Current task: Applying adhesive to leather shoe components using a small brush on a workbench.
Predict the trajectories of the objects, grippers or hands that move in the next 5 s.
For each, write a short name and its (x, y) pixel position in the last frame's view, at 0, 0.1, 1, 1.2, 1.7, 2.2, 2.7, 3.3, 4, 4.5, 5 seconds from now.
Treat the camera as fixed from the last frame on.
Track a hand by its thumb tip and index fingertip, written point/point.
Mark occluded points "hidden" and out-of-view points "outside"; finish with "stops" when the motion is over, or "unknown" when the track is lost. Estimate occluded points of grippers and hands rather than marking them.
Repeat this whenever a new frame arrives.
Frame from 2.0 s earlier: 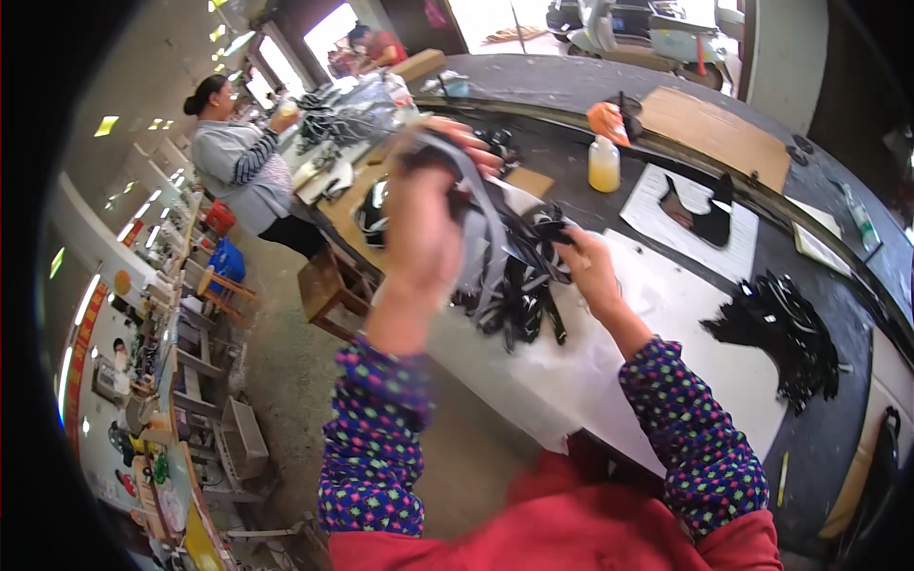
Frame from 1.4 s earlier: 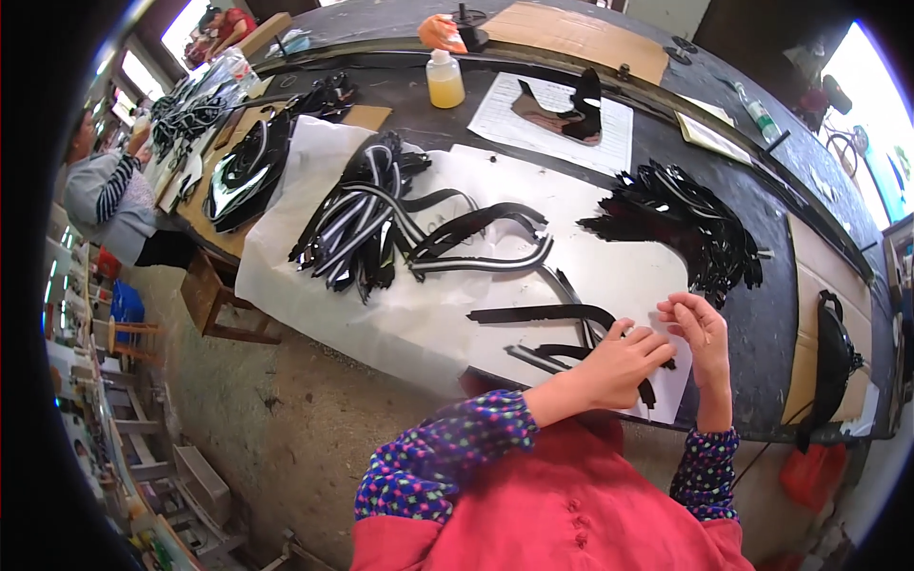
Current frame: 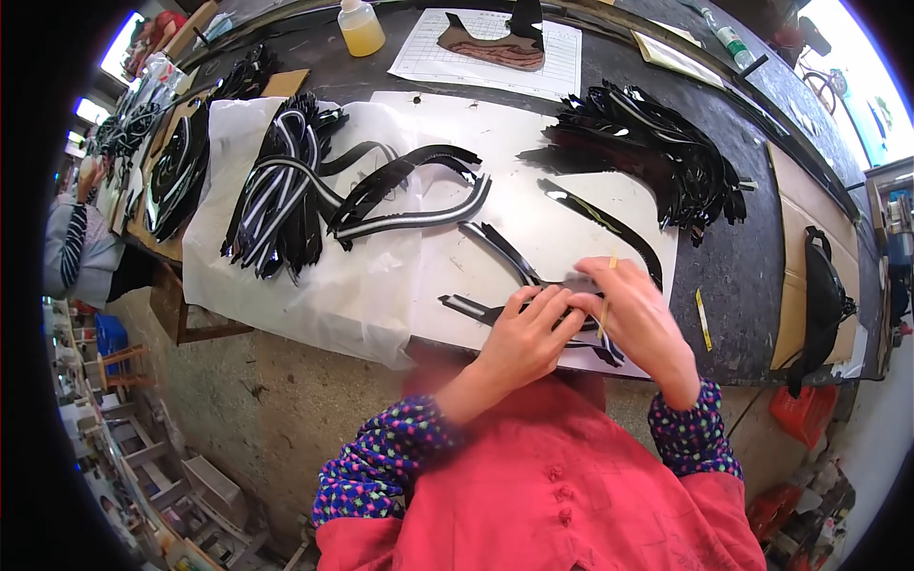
thin yellow stick brush: (606, 300) (607, 284) (610, 311) (556, 301) (557, 270) (601, 245) hidden hidden (595, 320) (589, 279) (643, 292)
curved black leather strip: (574, 283) (575, 282) (594, 251) (594, 251) (594, 251) (594, 251) (594, 251) (594, 251) (594, 251) (594, 251) (604, 240)
curved black leather strip: (511, 257) (511, 257) (511, 280) (511, 280) (511, 282) (559, 260) (566, 287) (566, 287) (566, 287) (548, 267) (584, 275)
curved black leather strip: hidden hidden hidden hidden hidden (575, 307) (566, 342) (708, 324) (577, 280) (556, 287) (554, 304)
curved black leather strip: (474, 310) (472, 311) (473, 316) (477, 312) (459, 299) (441, 281) (532, 288) (536, 292) (498, 278) (483, 274) (468, 271)
curved black leather strip: hidden hidden hidden hidden hidden hidden hidden (439, 265) (529, 324) (486, 362) (451, 293)
left hand: (557, 330)/(580, 303) (556, 331)/(578, 300) (560, 351)/(570, 344) (561, 356)/(574, 351) (537, 348)/(548, 343) (524, 322)/(538, 311) (515, 293)/(531, 270) (532, 284)/(525, 283) (501, 319)/(511, 307) (488, 346)/(483, 339) (539, 321)/(558, 286)
right hand: (590, 290)/(595, 264) (580, 286)/(582, 263) (578, 308)/(583, 285) (528, 299)/(535, 275) (541, 295)/(542, 272) (590, 251)/(584, 238) (623, 350)/(608, 341) (683, 301)/(677, 300) (569, 314)/(575, 294) (569, 286)/(567, 275) (622, 290)/(626, 270)

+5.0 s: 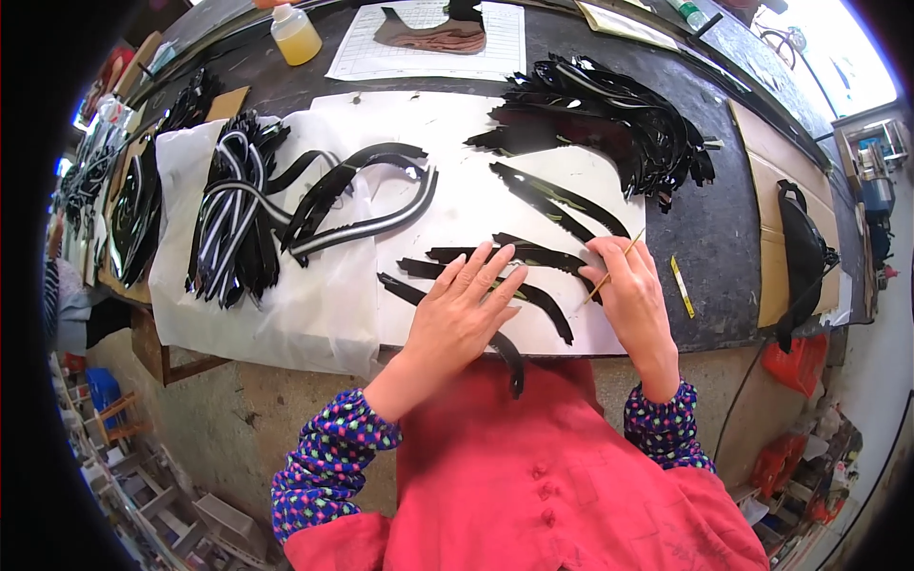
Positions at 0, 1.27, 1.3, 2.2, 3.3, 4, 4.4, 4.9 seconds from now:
thin yellow stick brush: (614, 267) (627, 302) (625, 302) (604, 199) (549, 201) (561, 208) (577, 219) (614, 198)
small yellow template strip: (683, 285) (683, 285) (683, 285) (564, 187) (509, 189) (518, 193) (526, 195) (531, 196)
curved black leather strip: (578, 201) (578, 201) (578, 201) (578, 201) (504, 183) (520, 189) (535, 192) (574, 210)
curved black leather strip: (564, 218) (585, 261) (585, 261) (548, 255) stops
curved black leather strip: (550, 257) (581, 266) (582, 265) (543, 255) stops
curved black leather strip: (523, 291) (548, 301) stops
curved black leather strip: (428, 270) (516, 296) stops
curved black leather strip: (414, 295) (490, 317) stops
left hand: (510, 310)/(524, 272) (549, 301)/(567, 257) (555, 296)/(574, 251) (533, 267)/(536, 213) (514, 241)/(504, 209) (513, 247)/(503, 208) (506, 243)/(511, 194) (501, 246)/(512, 194)
right hand: (591, 267)/(594, 246) (609, 289)/(611, 288) (607, 290)/(609, 288) (581, 197)/(579, 184) (533, 207)/(520, 181) (544, 217)/(534, 188) (566, 226)/(551, 196) (580, 192)/(573, 163)

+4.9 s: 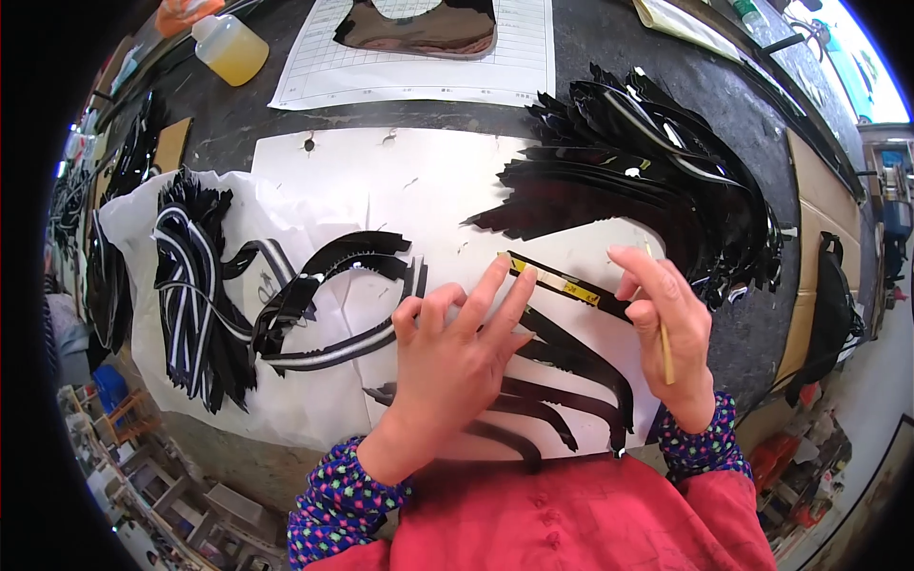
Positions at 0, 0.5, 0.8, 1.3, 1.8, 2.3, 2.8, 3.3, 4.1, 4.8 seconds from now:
thin yellow stick brush: (661, 317) (582, 269) (576, 271) (592, 294) (614, 278) (602, 339) (594, 345) (596, 350) (625, 324) (592, 306)
small yellow template strip: (553, 281) (524, 266) (524, 264) (531, 271) (556, 265) (546, 319) (540, 318) (539, 320) (545, 323) hidden
curved black leather strip: (606, 301) (645, 319) (647, 319) (544, 257) (610, 289) stops
curved black leather strip: (574, 345) (574, 345) (574, 345) (574, 345) (574, 345) (574, 345) (554, 323) (555, 325) (564, 325) hidden
left hand: (511, 334)/(528, 276) (520, 329)/(527, 276) (524, 331)/(530, 277) (525, 327)/(534, 269) (485, 359)/(520, 321) (490, 372)/(516, 342) (498, 368)/(515, 345) (495, 364)/(518, 343) (478, 355)/(531, 313) unknown
right hand: (619, 296)/(617, 257) (538, 259)/(536, 257) (533, 263)/(535, 262) (567, 280)/(566, 265) (587, 263)/(588, 256) (568, 331)/(569, 317) (568, 335)/(565, 323) (572, 338)/(569, 324) (589, 309)/(561, 309) (550, 298)/(543, 303)

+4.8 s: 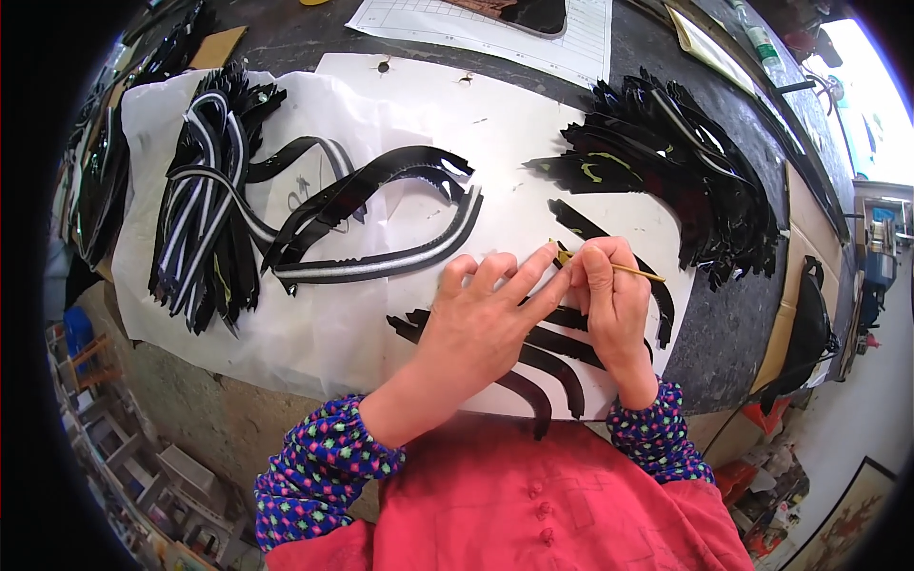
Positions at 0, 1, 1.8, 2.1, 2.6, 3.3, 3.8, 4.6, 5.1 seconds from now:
thin yellow stick brush: (617, 266) (610, 328) (577, 318) (578, 318) (607, 329) (604, 326) (606, 324) (579, 309) (596, 316)
small yellow template strip: hidden (563, 290) (537, 303) (535, 303) (541, 303) (543, 302) (544, 302) (529, 293) (539, 300)
curved black leather strip: (568, 318) (568, 318) (537, 306) (535, 306) (561, 312) (566, 312) (564, 312) (528, 296) (540, 306)
right hand: (582, 252)/(570, 261) (578, 300)/(583, 293) (552, 305)/(555, 296) (554, 304)/(557, 295) (585, 316)/(588, 307) (584, 311)/(588, 303) (586, 312)/(588, 305) (544, 296)/(534, 298) (558, 302)/(553, 296)

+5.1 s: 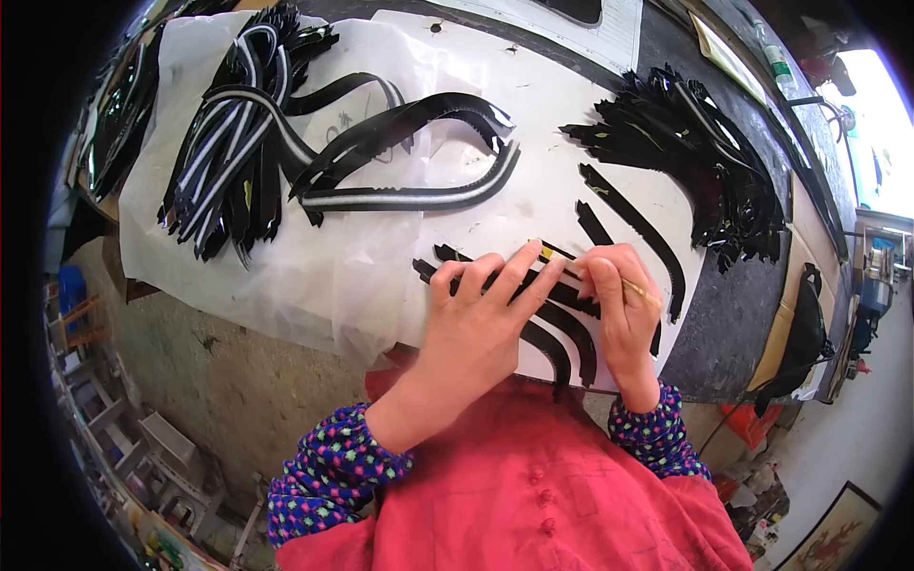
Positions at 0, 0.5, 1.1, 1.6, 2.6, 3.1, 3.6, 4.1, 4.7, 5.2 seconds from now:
thin yellow stick brush: (617, 278) (601, 279) (633, 288) (593, 290) (586, 296) (611, 313) (606, 313) (605, 315) (604, 274) (591, 276)
small yellow template strip: (561, 261) (557, 252) (588, 256) (550, 272) (546, 273) (554, 276) (554, 278) (553, 277) (540, 268) (542, 268)
curved black leather strip: (568, 297) (568, 297) (568, 297) (560, 285) (549, 280) (565, 286) (568, 293) (558, 284) (546, 273) (543, 272)
left hand: (500, 306)/(553, 263) (484, 322)/(524, 287) (491, 319)/(539, 275) (493, 325)/(534, 284) (495, 328)/(529, 289) (490, 326)/(533, 287) (486, 322)/(534, 278) unknown
right hand: (581, 262)/(576, 257) (579, 267)/(584, 254) (605, 265)/(608, 258) (572, 280)/(572, 268) (569, 286)/(569, 268) (592, 295)/(593, 283) (591, 297)/(590, 289) (591, 300)/(591, 289) (574, 261)/(554, 265) (561, 265)/(548, 267)

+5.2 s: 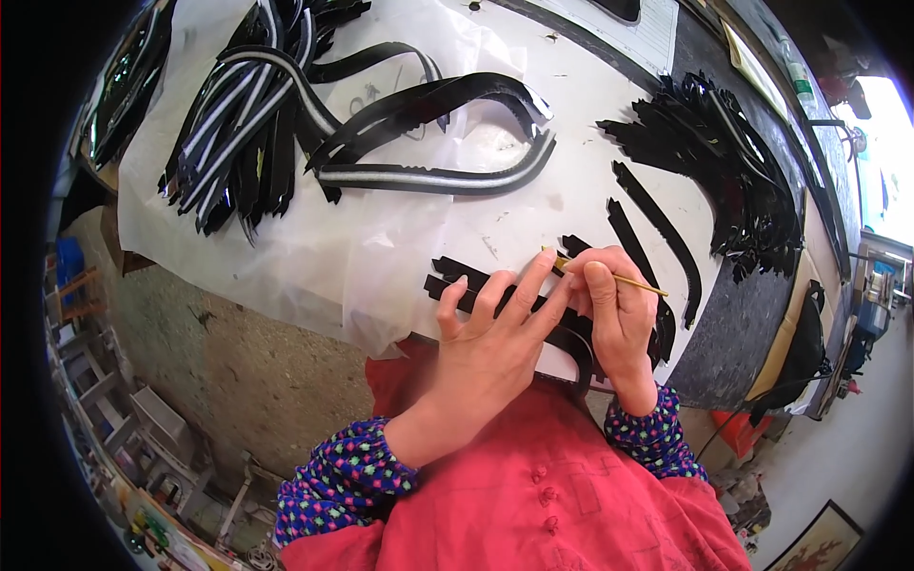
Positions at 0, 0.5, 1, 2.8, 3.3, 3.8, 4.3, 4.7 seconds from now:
thin yellow stick brush: (614, 277) (612, 277) (620, 302) (538, 311) (537, 310) (555, 315) (575, 319) (532, 282)
small yellow template strip: (563, 264) (563, 266) (575, 275) (489, 285) (487, 285) (494, 285) (502, 288) (478, 274)
curved black leather strip: (564, 268) (564, 270) (585, 274) (612, 294) stops
curved black leather strip: (570, 318) (570, 318) (570, 318) (495, 288) (494, 289) (507, 296) (516, 302) (481, 280)
left hand: (524, 320)/(556, 281) (515, 319)/(561, 279) (512, 315)/(567, 273) (474, 340)/(471, 308) (462, 340)/(471, 315) (474, 338)/(471, 299) (471, 335)/(484, 290) (470, 334)/(484, 289)
right hand: (586, 263)/(571, 264) (583, 264)/(569, 265) (592, 284)/(600, 267) (522, 298)/(512, 285) (521, 301)/(511, 286) (541, 304)/(532, 291) (555, 301)/(554, 286) (494, 276)/(484, 278)

